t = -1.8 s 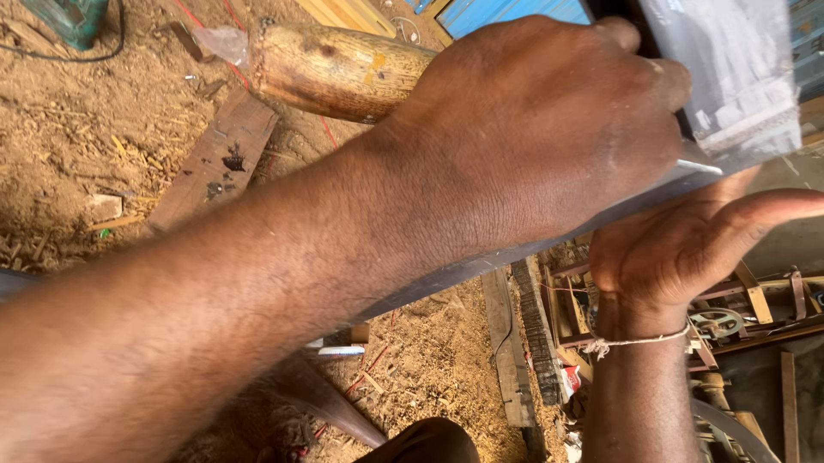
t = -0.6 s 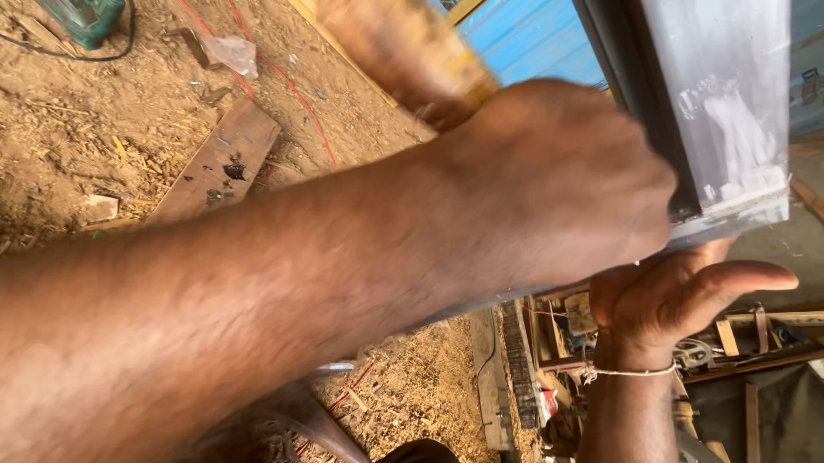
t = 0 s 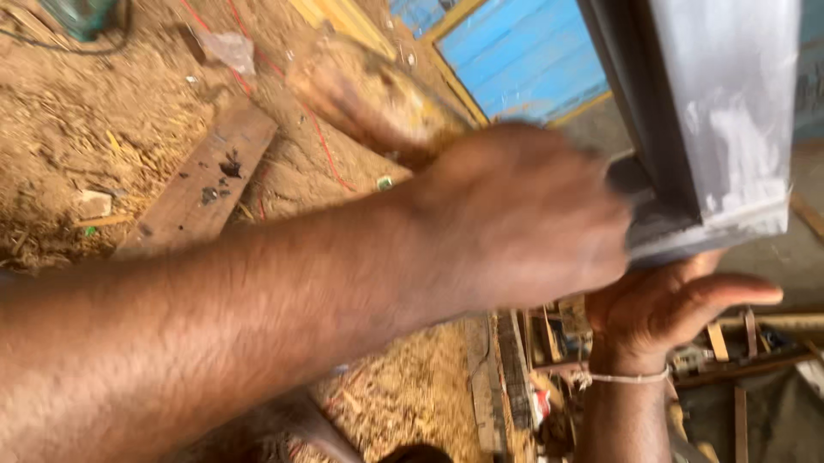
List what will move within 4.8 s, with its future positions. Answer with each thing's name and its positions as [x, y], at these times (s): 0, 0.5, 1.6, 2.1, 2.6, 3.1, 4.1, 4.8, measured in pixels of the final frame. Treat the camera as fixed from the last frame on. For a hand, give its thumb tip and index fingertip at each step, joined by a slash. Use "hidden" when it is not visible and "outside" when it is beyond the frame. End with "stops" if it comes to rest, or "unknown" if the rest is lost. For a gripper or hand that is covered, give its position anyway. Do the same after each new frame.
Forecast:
metal scraper with wooden handle: [463, 157] [511, 149] [506, 161] [492, 141] [494, 145] [503, 166] [512, 170] [504, 184]
left hand: [503, 215]/[497, 208] [649, 230]/[597, 219] [664, 259]/[625, 223] [618, 238]/[589, 205] [621, 238]/[583, 217] [607, 238]/[593, 203] [629, 250]/[626, 219] [616, 275]/[601, 227]
right hand: outside/[720, 168] [777, 295]/[703, 175] [759, 296]/[710, 169] [741, 280]/[696, 153] [765, 307]/[722, 166] [765, 313]/[726, 158] [759, 323]/[711, 168] [763, 317]/[708, 175]

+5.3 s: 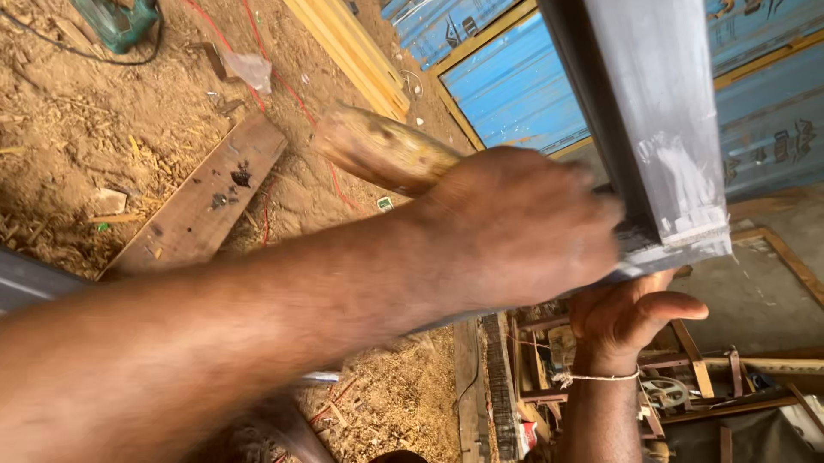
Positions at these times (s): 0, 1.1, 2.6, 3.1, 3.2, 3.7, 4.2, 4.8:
metal scraper with wooden handle: [466, 188] [420, 189] [465, 406] [541, 301] [540, 289] [532, 279] stops
left hand: [536, 258]/[535, 239] [450, 275]/[448, 257] [597, 202]/[593, 193] [661, 172]/[644, 126] [693, 120]/[688, 49] [662, 125]/[592, 82] [672, 119]/[597, 77] [675, 125]/[599, 83]
right hand: [709, 315]/[670, 191] [701, 314]/[675, 197] [445, 426]/[461, 375] [507, 288]/[545, 277] [509, 284]/[542, 268] [504, 275]/[535, 254] [506, 280]/[537, 257] [507, 284]/[542, 254]

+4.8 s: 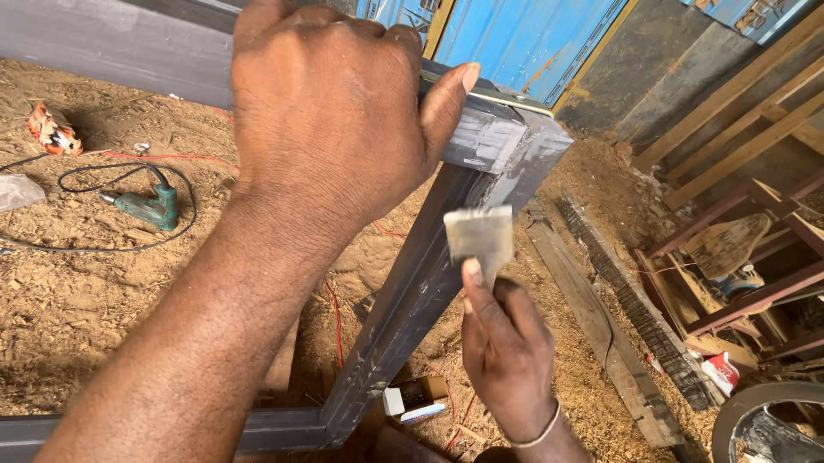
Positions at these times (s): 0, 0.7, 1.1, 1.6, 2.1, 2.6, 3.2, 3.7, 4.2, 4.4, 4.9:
metal scraper with wooden handle: [487, 283] [486, 285] [571, 316] [546, 335] [554, 335] [561, 333] [443, 446] [440, 456] outside [450, 453] outside
left hand: [476, 79]/[374, 91] [471, 74]/[378, 85] [466, 205]/[451, 181] [473, 185]/[473, 177] [474, 185]/[472, 174] [461, 205]/[443, 229] outside outside outside outside outside
right hand: [470, 296]/[471, 259] [471, 299]/[473, 263] [551, 326]/[594, 298] [531, 341]/[564, 313] [538, 342]/[576, 314] [547, 337]/[587, 307] [464, 439]/[458, 423] unknown

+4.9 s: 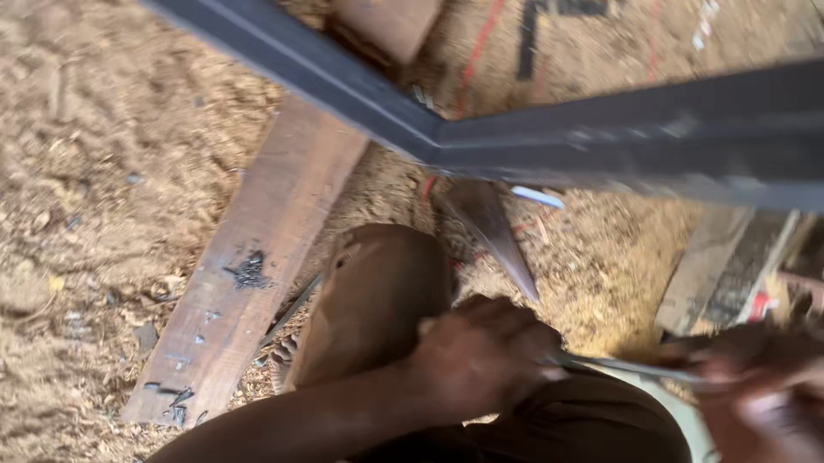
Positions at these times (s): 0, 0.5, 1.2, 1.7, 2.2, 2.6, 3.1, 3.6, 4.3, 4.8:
metal scraper with wooden handle: [586, 364] [567, 298] [488, 207] [482, 198] [481, 198] [486, 201] [464, 208] [478, 203] [466, 212] [468, 210]
left hand: [550, 378]/[549, 347] [597, 290]/[592, 296] [490, 193]/[454, 189] [479, 180]/[452, 179] [482, 178]/[450, 179] [492, 189]/[456, 183] [467, 185]/[441, 183] [474, 190]/[475, 177] [452, 189]/[433, 184] [450, 188]/[439, 178]
right hand: [731, 377]/[730, 375] [590, 281]/[571, 287] [521, 247]/[507, 209] [508, 229]/[502, 195] [502, 234]/[495, 199] [501, 235]/[493, 202] [492, 241]/[474, 213] [495, 233]/[486, 208] [495, 239]/[480, 211] [486, 234]/[472, 208]

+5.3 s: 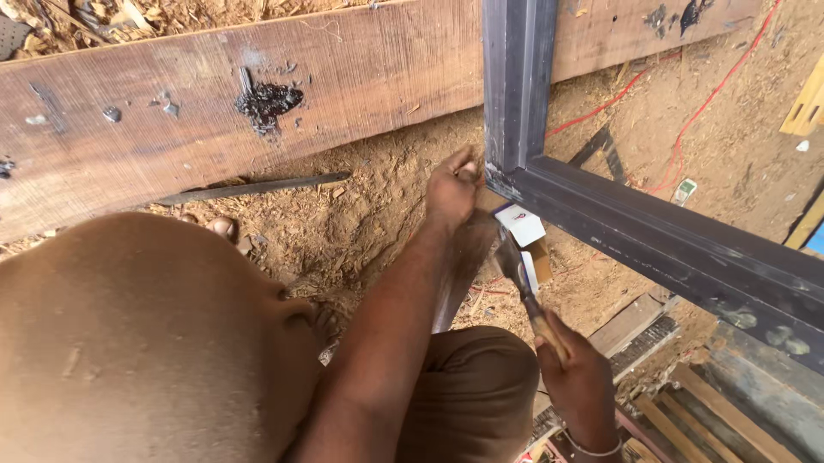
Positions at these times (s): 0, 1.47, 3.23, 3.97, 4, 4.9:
metal scraper with wooden handle: [529, 298] [529, 302] hidden [451, 242] [452, 243] [488, 186]
dark grey rectangular frame: [695, 255] [695, 255] [695, 255] [695, 255] [695, 255] outside
left hand: [469, 166]/[468, 141] [492, 171]/[480, 179] [409, 138]/[393, 165] [453, 153]/[426, 165] [458, 150]/[433, 160] [581, 178]/[510, 168]

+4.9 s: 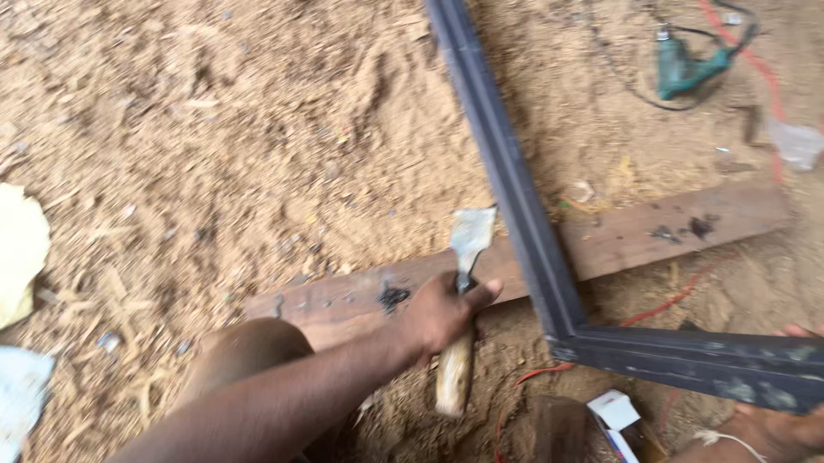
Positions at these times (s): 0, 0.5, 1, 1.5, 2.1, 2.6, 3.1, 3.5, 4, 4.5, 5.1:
metal scraper with wooden handle: [461, 298] [471, 281] [374, 223] [297, 263] [399, 254] [291, 271] [290, 262] [297, 245] [272, 267] [264, 285] [278, 263]
dark grey rectangular frame: [721, 367] [658, 371] [589, 375] [611, 379] outside [573, 460] [610, 439] [561, 417] [596, 414] [550, 390] [501, 368]
left hand: [494, 286]/[481, 296] [502, 278]/[481, 280] [420, 198]/[392, 187] [320, 259]/[324, 266] [424, 237]/[423, 239] [322, 262]/[303, 264] [319, 255]/[302, 258] [327, 229]/[309, 231] [308, 239]/[295, 241] [300, 248]/[303, 256] [308, 254]/[284, 239]

